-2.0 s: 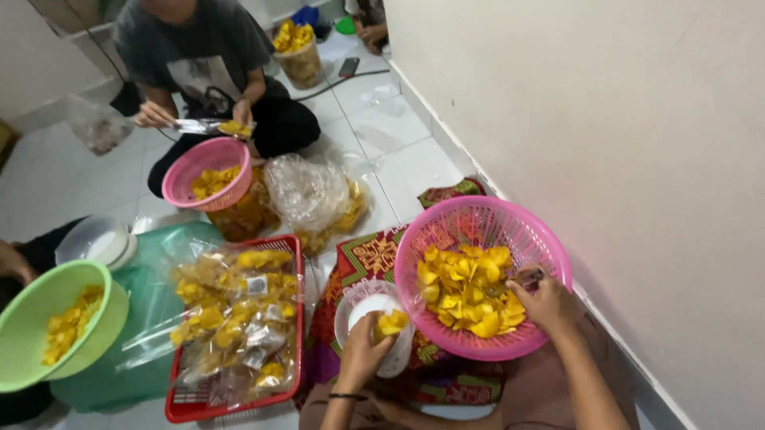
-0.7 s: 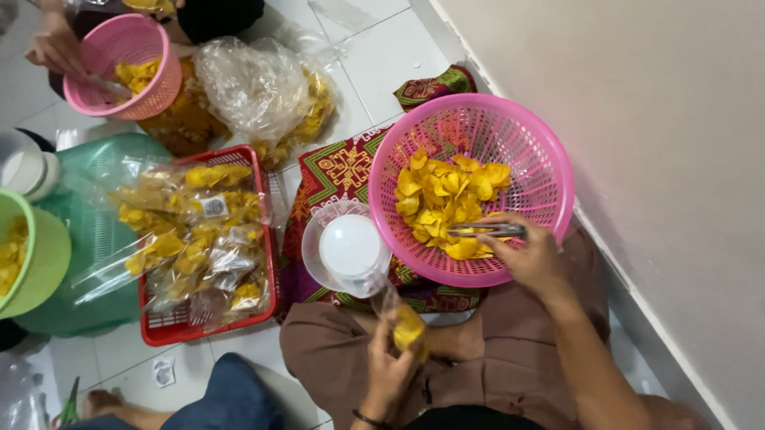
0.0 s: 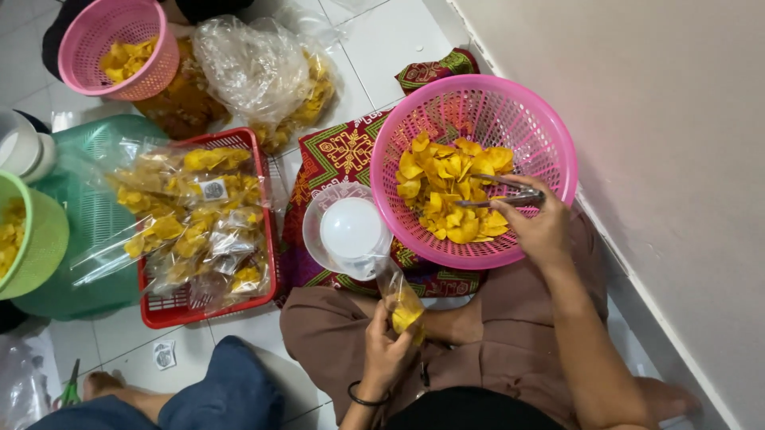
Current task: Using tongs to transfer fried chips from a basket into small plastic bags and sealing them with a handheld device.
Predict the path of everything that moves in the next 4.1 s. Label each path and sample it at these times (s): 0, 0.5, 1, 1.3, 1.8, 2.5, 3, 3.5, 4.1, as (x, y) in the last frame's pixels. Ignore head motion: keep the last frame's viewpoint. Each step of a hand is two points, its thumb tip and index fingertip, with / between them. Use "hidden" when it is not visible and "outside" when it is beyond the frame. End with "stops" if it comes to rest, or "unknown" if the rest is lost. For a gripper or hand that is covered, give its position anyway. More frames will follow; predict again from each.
metal tongs: (504, 192) (476, 205) (529, 195) (567, 193) (613, 200) (564, 204) (599, 203) (598, 189) (617, 204)
small clear plastic bag of chips: (403, 306) (412, 310) (413, 303) (412, 292) (419, 253) (440, 240) (445, 226) (451, 231) (442, 227)
left hand: (416, 326)/(404, 297) (422, 331)/(410, 304) (424, 327)/(408, 306) (418, 318)/(399, 294) (416, 285)/(396, 254) (432, 270)/(412, 241) (433, 256)/(416, 226) (438, 260)/(424, 227) (431, 260)/(417, 228)
right hand: (493, 206)/(506, 177) (469, 211)/(475, 192) (527, 199)/(537, 184) (580, 197)/(589, 182) (642, 208)/(644, 184) (586, 210)/(591, 190) (615, 212)/(630, 192) (611, 215)/(634, 177) (623, 212)/(644, 194)

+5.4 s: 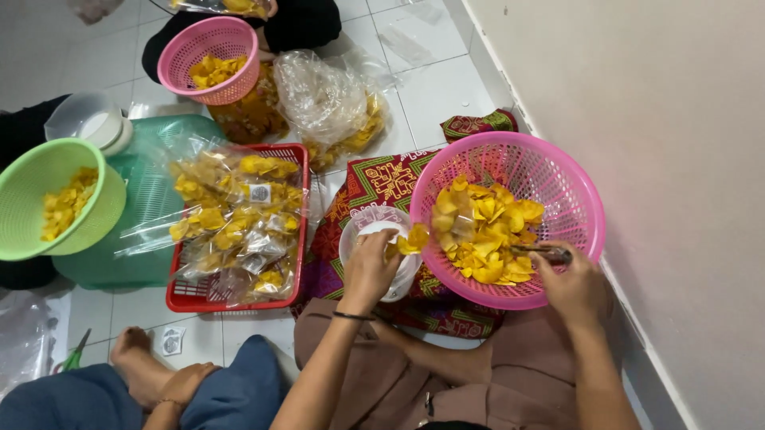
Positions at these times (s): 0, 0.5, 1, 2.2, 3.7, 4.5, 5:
metal tongs: (544, 252) (544, 254) (540, 254) (535, 253) (526, 247) stops
small clear plastic bag of chips: (418, 238) (401, 253) (396, 256) stops
left hand: (402, 256)/(396, 233) (379, 260)/(363, 236) (365, 291)/(344, 273) (380, 302)/(357, 271) (376, 298)/(350, 265) (348, 267)/(335, 243) (378, 280)/(380, 230)
right hand: (531, 258)/(543, 246) (529, 260)/(538, 252) (528, 258)/(538, 250) (526, 254)/(533, 246) (517, 251)/(524, 242) stops

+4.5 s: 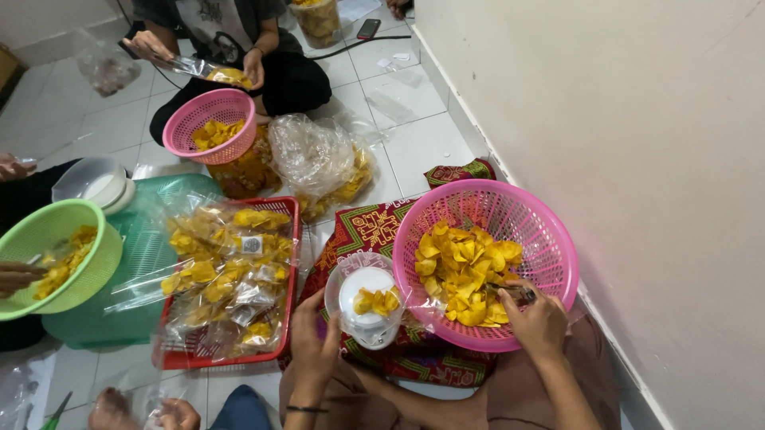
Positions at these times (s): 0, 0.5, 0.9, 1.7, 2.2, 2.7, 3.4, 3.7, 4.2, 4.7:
metal tongs: (512, 290) (510, 294) (510, 291) (488, 300) (504, 276) (495, 269) (491, 312) (486, 326) (498, 321) (504, 287)
small clear plastic bag of chips: (381, 302) (385, 308) (382, 294) (347, 348) (351, 360) (350, 373) (359, 374) (361, 366) stops
left hand: (335, 316)/(322, 292) (367, 329)/(368, 278) (370, 310)/(370, 284) (355, 373)/(356, 336) (376, 383)/(360, 337) (381, 395)/(363, 347) (387, 399)/(370, 350) (391, 386)/(376, 344) (383, 376)/(367, 339) (386, 384)/(374, 345)
right hand: (504, 292)/(510, 286) (503, 296)/(510, 289) (504, 297)/(511, 289) (479, 309)/(489, 277) (494, 282)/(512, 256) (485, 268)/(492, 249) (486, 318)/(488, 303) (478, 333)/(484, 315) (493, 330)/(494, 313) (493, 301)/(502, 275)

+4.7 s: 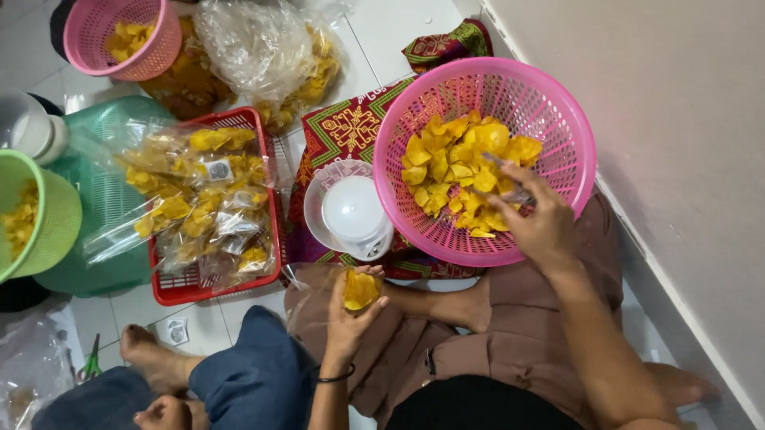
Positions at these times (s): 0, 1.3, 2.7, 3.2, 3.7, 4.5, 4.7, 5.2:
metal tongs: (504, 182) (521, 183) (501, 197) (535, 190) (503, 217) (463, 204) (453, 203) (489, 193)
small clear plastic bag of chips: (356, 289) (377, 273) (387, 265) (389, 261) (396, 262) (385, 272) stops
left hand: (387, 304)/(369, 268) (400, 292)/(377, 272) (397, 287)/(369, 258) (388, 291)/(366, 256) (393, 288)/(371, 252) (393, 292)/(366, 265) (393, 294)/(368, 267) (385, 299)/(365, 266)
right hand: (493, 199)/(502, 169) (514, 192)/(520, 171) (495, 207)/(499, 185) (540, 198)/(545, 176) (507, 228)/(512, 201) (454, 220)/(459, 196) (444, 219)/(446, 195) (489, 200)/(496, 180)

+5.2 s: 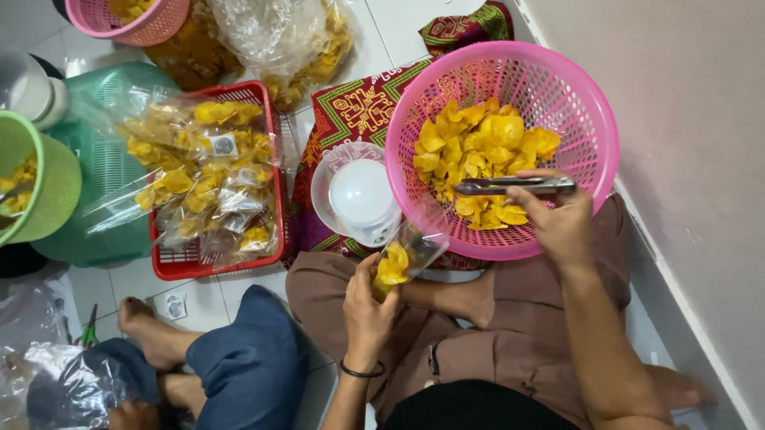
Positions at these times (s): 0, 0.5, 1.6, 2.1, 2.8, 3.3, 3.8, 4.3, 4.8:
metal tongs: (514, 186) (575, 179) (479, 164) (567, 172) (560, 203) (614, 192) (630, 180) (621, 177) (590, 181)
small clear plastic bag of chips: (399, 259) (403, 249) (394, 256) (396, 251) (406, 247) (413, 243) (374, 182) (367, 156) (355, 158)
left hand: (395, 289)/(376, 255) (396, 277)/(376, 241) (394, 281)/(371, 249) (388, 279)/(367, 244) (398, 273)/(380, 243) (402, 270)/(385, 237) (364, 201)/(353, 180) (370, 186)/(359, 169) (359, 189)/(345, 169)
right hand: (513, 194)/(522, 173) (582, 183)/(592, 167) (467, 173)/(473, 155) (565, 181)/(579, 154) (562, 215)/(573, 185) (629, 203)/(646, 171) (646, 192)/(666, 161) (633, 187)/(655, 158) (592, 195)/(616, 166)

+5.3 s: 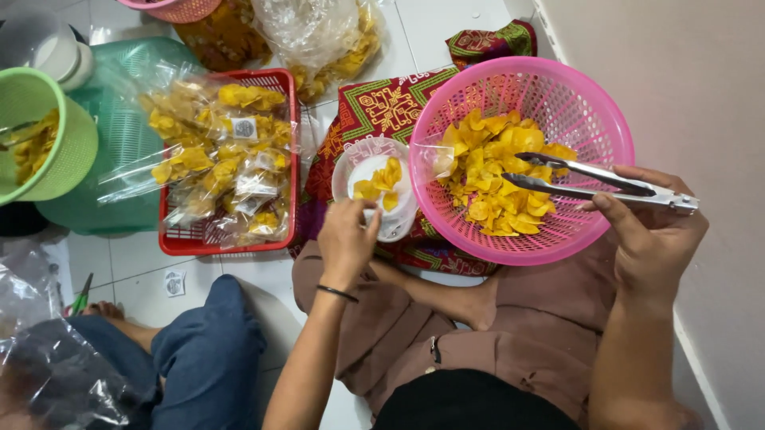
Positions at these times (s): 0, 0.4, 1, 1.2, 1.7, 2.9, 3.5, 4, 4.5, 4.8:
metal tongs: (600, 186) (593, 187) (553, 206) (538, 218) (548, 166) (562, 199) (565, 197) (562, 198) (560, 194) (514, 247)
small clear plastic bag of chips: (385, 180) (382, 180) (382, 180) (382, 180) (386, 173) (359, 184) (355, 178) (248, 201) (262, 198) (262, 198)
single yellow chip: (390, 201) (410, 204) (440, 209) (451, 223) (462, 156) (328, 149) (336, 141) hidden hidden hidden
left hand: (377, 208)/(371, 203) (404, 194)/(400, 187) (427, 222)/(426, 215) (438, 229)/(443, 220) (392, 205)/(373, 171) (366, 201)/(350, 183) (363, 198)/(351, 189) (229, 223)/(229, 215) (254, 236)/(259, 218) (389, 271)/(389, 225)
right hand: (596, 200)/(624, 172) (580, 212)/(602, 179) (554, 228)/(564, 186) (544, 233)/(549, 204) (553, 166)/(564, 153) (544, 208)/(568, 191) (550, 207)/(572, 184) (550, 208)/(570, 185) (549, 210)/(577, 184) (513, 269)/(521, 227)

